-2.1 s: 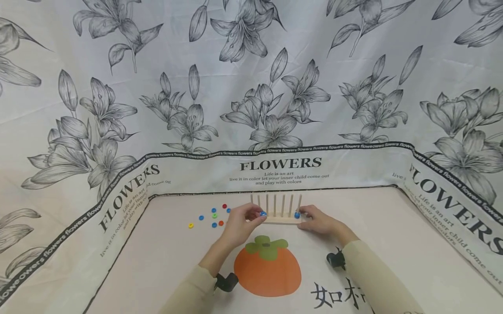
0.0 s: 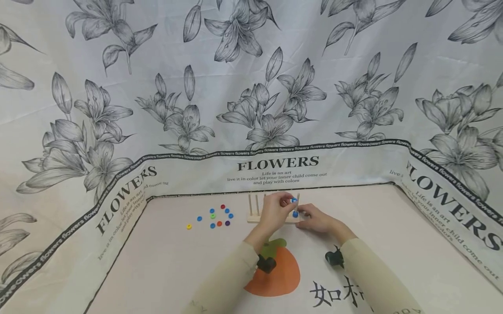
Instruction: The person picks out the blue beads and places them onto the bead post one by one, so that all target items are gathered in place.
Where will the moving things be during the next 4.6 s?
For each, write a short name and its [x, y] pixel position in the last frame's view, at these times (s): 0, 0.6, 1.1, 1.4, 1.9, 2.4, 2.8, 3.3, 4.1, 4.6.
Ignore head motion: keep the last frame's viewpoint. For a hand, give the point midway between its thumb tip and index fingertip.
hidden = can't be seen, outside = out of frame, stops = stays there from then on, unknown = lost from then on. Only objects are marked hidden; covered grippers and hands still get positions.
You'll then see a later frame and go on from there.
blue bead: [295, 201] [298, 195] [299, 193] [299, 193] [299, 195] [299, 197] [298, 200] [296, 207] stops
left hand: [303, 200] [307, 194] [308, 192] [307, 193] [307, 193] [307, 194] [306, 198] [305, 205] [304, 212] [283, 218]

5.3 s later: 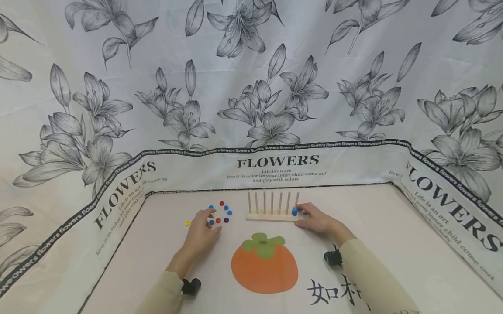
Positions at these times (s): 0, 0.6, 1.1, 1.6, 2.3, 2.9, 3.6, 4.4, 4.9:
blue bead: [211, 222] [211, 222] [211, 222] [211, 223] [210, 224] [216, 220] [243, 218] [262, 215] [273, 211]
left hand: [228, 217] [220, 219] [220, 222] [221, 223] [220, 223] [226, 220] [252, 218] [272, 214] [283, 212]

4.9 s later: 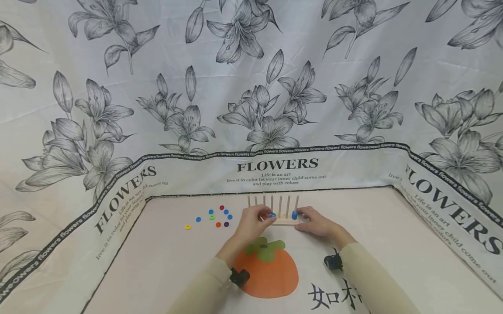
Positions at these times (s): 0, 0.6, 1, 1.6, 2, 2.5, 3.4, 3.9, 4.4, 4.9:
blue bead: [273, 215] [286, 207] [293, 202] [298, 196] [298, 196] [297, 200] [294, 209] stops
left hand: [283, 215] [296, 208] [302, 202] [307, 196] [306, 195] [306, 199] [305, 207] [304, 211] [297, 211] [271, 214]

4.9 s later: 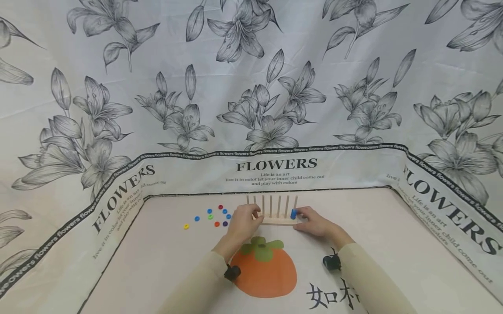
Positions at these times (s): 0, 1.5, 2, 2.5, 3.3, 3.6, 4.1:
blue bead: [196, 218] [196, 218] [197, 218] [197, 219] [196, 213] [204, 215] [217, 218]
left hand: [270, 213] [204, 216] [206, 218] [205, 218] [205, 213] [213, 213] [227, 217]

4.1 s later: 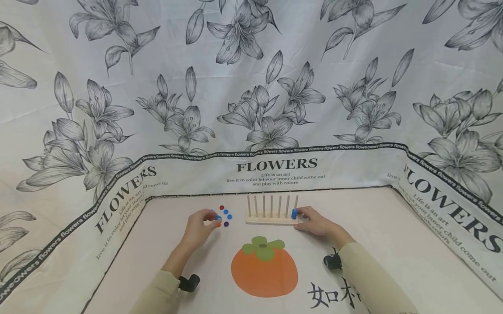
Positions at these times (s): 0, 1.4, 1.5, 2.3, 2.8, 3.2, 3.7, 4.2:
blue bead: [218, 218] [268, 209] [271, 207] [292, 198] [296, 195] [297, 195] [296, 200] [295, 206]
left hand: [228, 217] [278, 210] [281, 208] [301, 198] [305, 195] [306, 194] [305, 198] [304, 205]

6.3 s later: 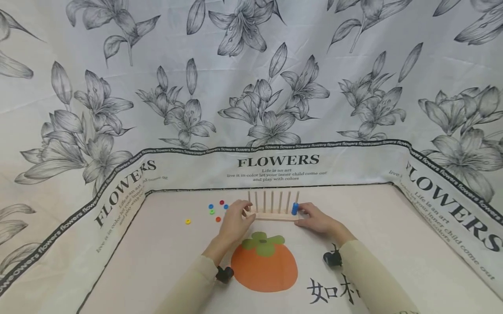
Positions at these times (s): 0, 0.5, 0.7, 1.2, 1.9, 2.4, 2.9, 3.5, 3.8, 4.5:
blue bead: [211, 206] [211, 206] [211, 206] [211, 206] [212, 205] [213, 202] [217, 203] [226, 207] [231, 208] [253, 212]
left hand: [261, 209] [223, 202] [220, 201] [219, 205] [221, 206] [223, 202] [226, 203] [235, 206] [242, 210] [263, 212]

